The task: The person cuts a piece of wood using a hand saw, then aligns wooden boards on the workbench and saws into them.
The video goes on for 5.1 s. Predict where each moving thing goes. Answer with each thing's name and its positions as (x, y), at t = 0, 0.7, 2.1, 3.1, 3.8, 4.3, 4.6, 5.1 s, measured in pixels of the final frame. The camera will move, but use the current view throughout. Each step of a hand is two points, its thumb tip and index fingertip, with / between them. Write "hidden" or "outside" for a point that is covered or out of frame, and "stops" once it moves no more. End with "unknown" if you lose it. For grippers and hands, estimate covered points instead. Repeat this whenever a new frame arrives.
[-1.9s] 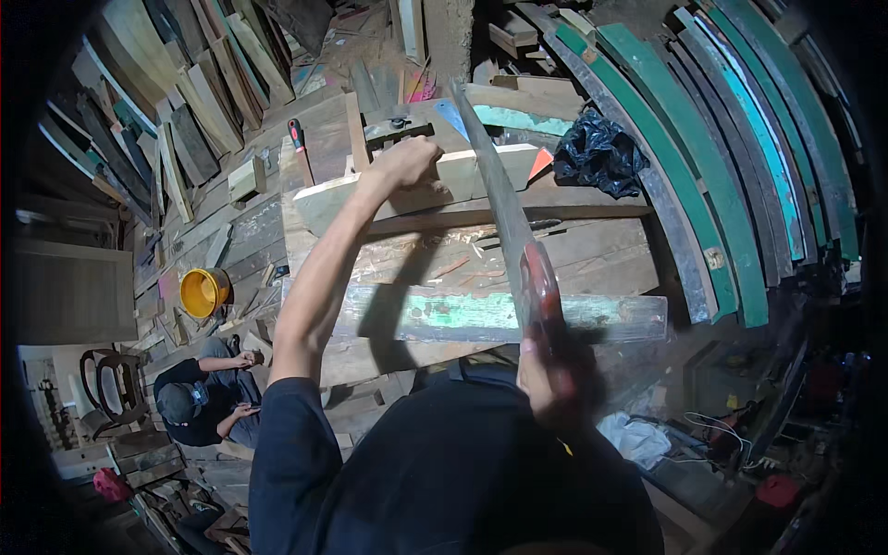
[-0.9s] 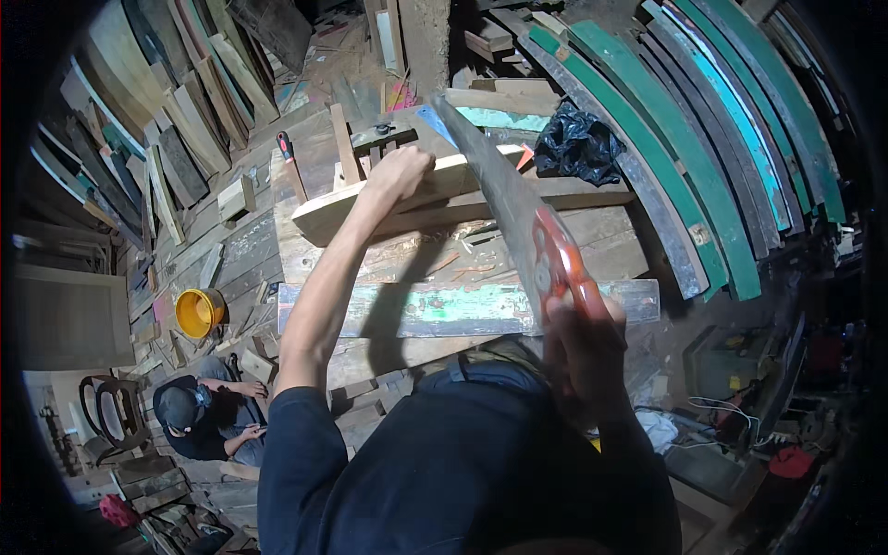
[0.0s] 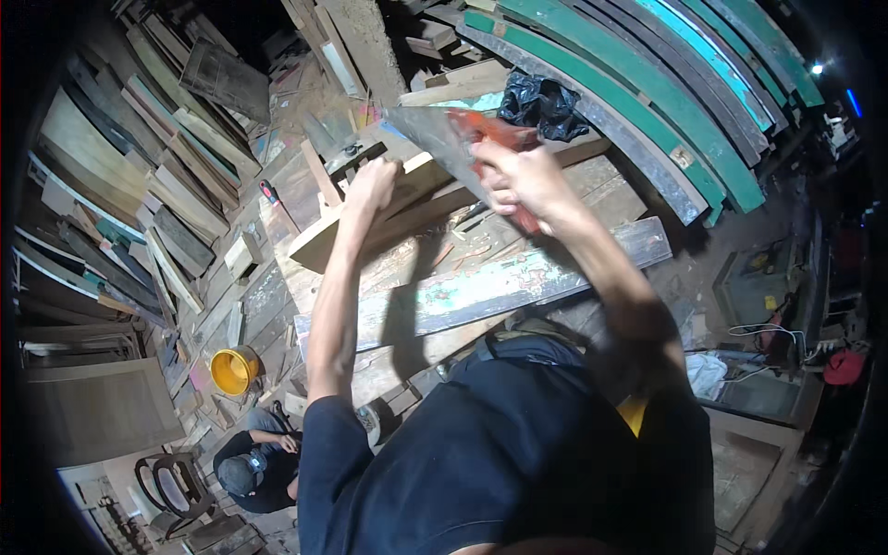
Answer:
hand saw with red-brown handle: (458, 146) (485, 170) (466, 173) (512, 218) (525, 222) (526, 221) (472, 192) (486, 204)
pale wooden board with mitred ends: (382, 203) (389, 197) (403, 190) (392, 196) (394, 201) (403, 214) stops
left hand: (381, 183)/(395, 171) (390, 178)/(397, 172) (403, 177)/(410, 172) (386, 183)/(392, 175) (396, 190)/(396, 180) (412, 207)/(408, 190) (411, 208)/(408, 190) (416, 213)/(410, 191)
right hand: (473, 147)/(481, 164) (518, 182)/(526, 191) (485, 237)/(497, 241) (575, 295)/(581, 280) (609, 313)/(624, 316) (612, 305)/(620, 305) (522, 260)/(513, 241) (549, 249)/(541, 248)

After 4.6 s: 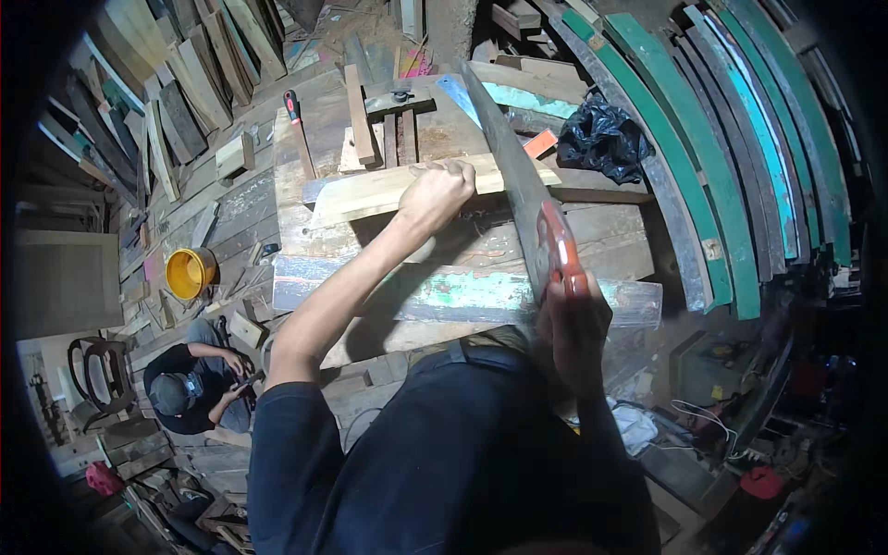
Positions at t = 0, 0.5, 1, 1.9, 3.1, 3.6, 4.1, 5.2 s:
hand saw with red-brown handle: (531, 208) (541, 228) (537, 228) (539, 215) (527, 248) (518, 246) (505, 248) (540, 244)
pale wooden board with mitred ends: (434, 186) (429, 190) (427, 189) (424, 187) (426, 205) (430, 182) (433, 180) (442, 200)
left hand: (445, 184)/(450, 165) (448, 192)/(451, 167) (446, 190)/(449, 168) (442, 190)/(446, 169) (443, 223)/(457, 180) (439, 203)/(453, 151) (441, 205)/(458, 139) (443, 202)/(458, 181)
right hand: (552, 297)/(554, 277) (586, 301)/(576, 295) (582, 300)/(571, 294) (576, 291)/(566, 263) (556, 346)/(562, 326) (528, 334)/(532, 332) (512, 349)/(512, 351) (547, 346)/(557, 333)

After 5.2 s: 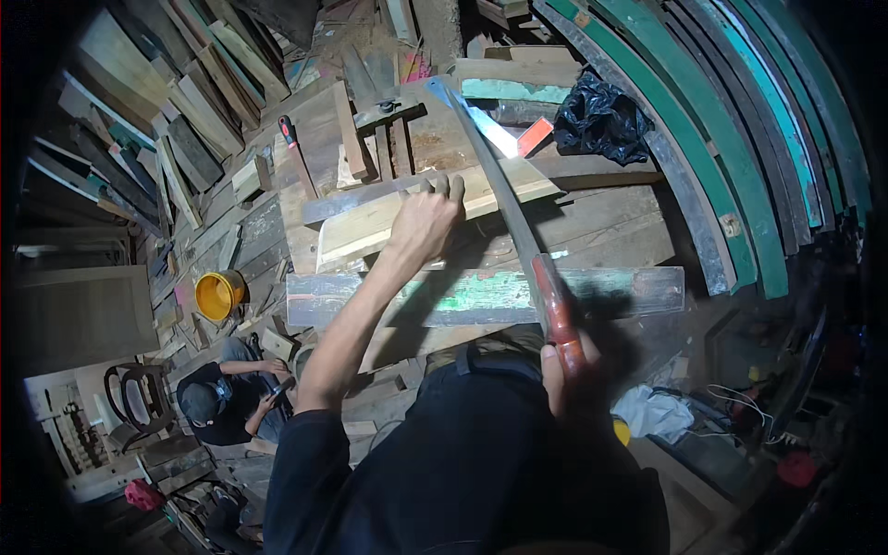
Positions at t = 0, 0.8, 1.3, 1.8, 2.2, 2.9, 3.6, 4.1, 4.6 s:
hand saw with red-brown handle: (524, 243) (506, 194) (503, 179) (526, 220) (523, 211) (483, 171) (509, 199) (491, 214) (481, 208)
pale wooden board with mitred ends: (436, 205) (421, 214) (423, 211) (424, 212) (436, 228) (413, 186) (409, 200) stops
left hand: (438, 207)/(449, 184) (446, 207)/(452, 181) (443, 215)/(453, 181) (445, 209)/(451, 182) (461, 233)/(469, 206) (412, 200)/(424, 155) (430, 224)/(430, 164) (433, 220)/(417, 156) (436, 222)/(422, 157)
right hand: (541, 349)/(548, 335) (530, 246)/(529, 209) (528, 233)/(526, 223) (572, 280)/(568, 285) (557, 281)/(551, 260) (510, 263)/(515, 243) (536, 277)/(534, 264) (515, 302)/(510, 311) (492, 278)/(495, 273)

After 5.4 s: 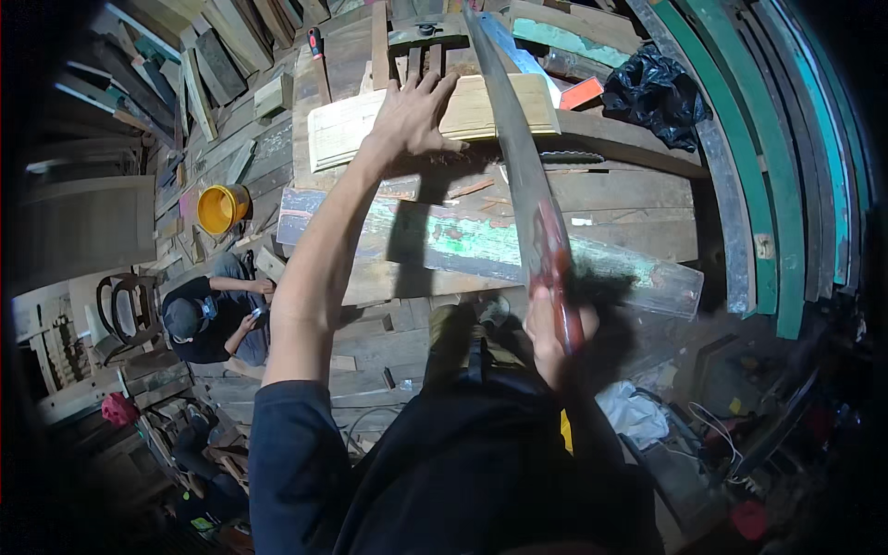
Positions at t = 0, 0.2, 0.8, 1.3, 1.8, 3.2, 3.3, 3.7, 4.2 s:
hand saw with red-brown handle: (531, 194) (545, 228) (533, 193) (519, 120) (526, 129) (535, 150) (532, 169) (532, 160) (533, 161)
left hand: (457, 142)/(451, 71) (463, 137)/(452, 65) (471, 134)/(455, 58) (468, 140)/(457, 66) (467, 146)/(463, 73) (470, 155)/(465, 81) stops
right hand: (524, 306)/(528, 304) (552, 350)/(561, 348) (539, 262)/(538, 259) (529, 201)/(527, 202) (532, 219)/(532, 220) (529, 248)/(534, 239) (529, 277)/(531, 265) (534, 256)/(536, 247) (537, 262)/(541, 255)

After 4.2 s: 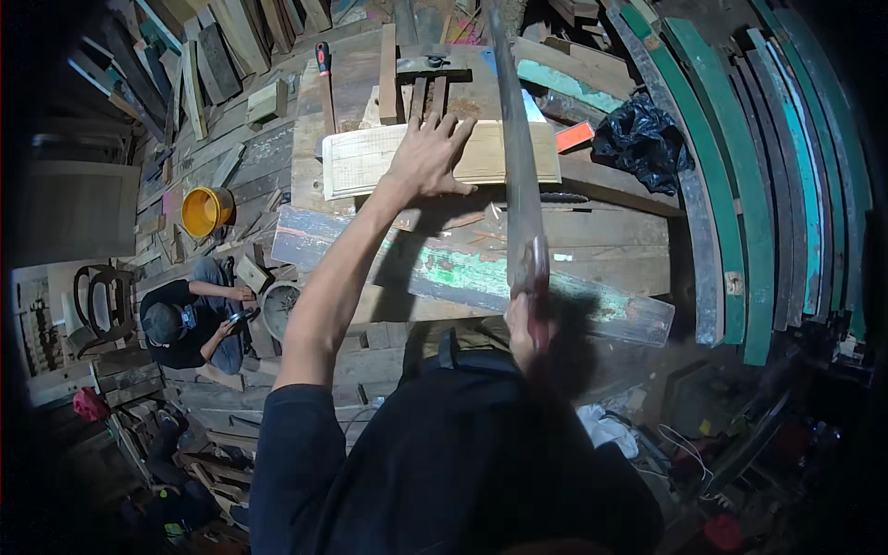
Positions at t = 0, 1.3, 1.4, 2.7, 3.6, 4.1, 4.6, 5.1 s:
hand saw with red-brown handle: (524, 201) (525, 238) (534, 226) (556, 224) (565, 233) (589, 232) (552, 250) (552, 250)
pale wooden board with mitred ends: (441, 155) (447, 158) (446, 148) (442, 141) (442, 117) (434, 114) (448, 153) (446, 156)
left hand: (469, 189)/(469, 117) (472, 192)/(475, 121) (472, 179)/(470, 108) (432, 151)/(453, 126) (443, 113)/(438, 101) (432, 107)/(440, 91) (437, 163)/(448, 141) (437, 167)/(451, 140)
right hand: (522, 295)/(526, 288) (521, 342)/(529, 333) (530, 326)/(537, 320) (554, 310)/(555, 308) (555, 324)/(551, 320) (575, 342)/(574, 331) (553, 350)/(550, 344) (546, 347)/(542, 344)

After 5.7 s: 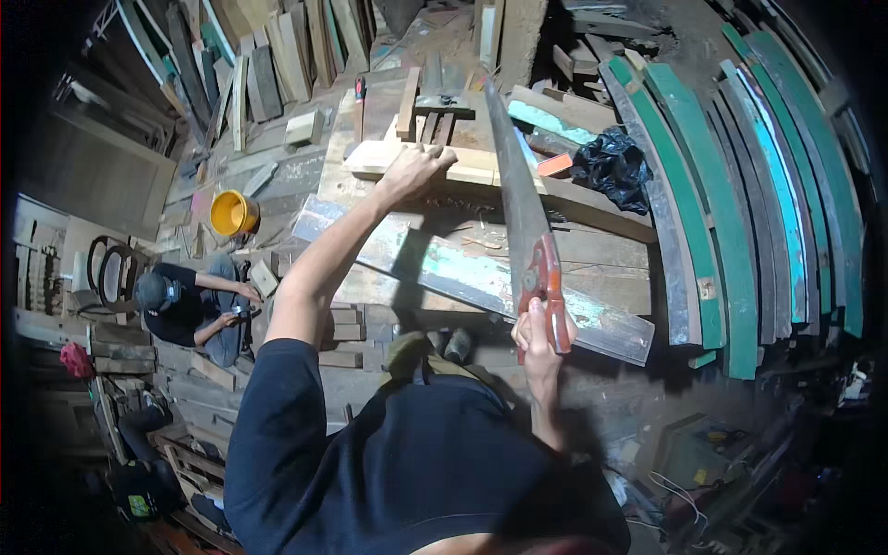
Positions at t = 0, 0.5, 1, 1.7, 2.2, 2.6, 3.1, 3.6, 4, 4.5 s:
hand saw with red-brown handle: (524, 222) (517, 224) (519, 237) (510, 235) (518, 210) (533, 214) (546, 219) (549, 178) (549, 100) (517, 134)
pale wooden board with mitred ends: (444, 165) (444, 163) (446, 172) (453, 181) (446, 150) stops
left hand: (436, 171)/(444, 157) (430, 164)/(447, 150) (432, 180)/(453, 158) (452, 211)/(465, 151) (440, 160)/(470, 121) (443, 155)/(459, 122) (436, 152)/(456, 139) (438, 146)/(460, 133) (456, 135)/(466, 127) (455, 143)/(466, 139)
right hand: (530, 303)/(528, 308) (510, 311)/(510, 308) (516, 319)/(515, 314) (491, 326)/(499, 308) (513, 302)/(510, 304) (536, 312)/(534, 308) (562, 316)/(561, 322) (572, 243)/(578, 256) (594, 43)/(600, 72) (552, 161)/(555, 172)

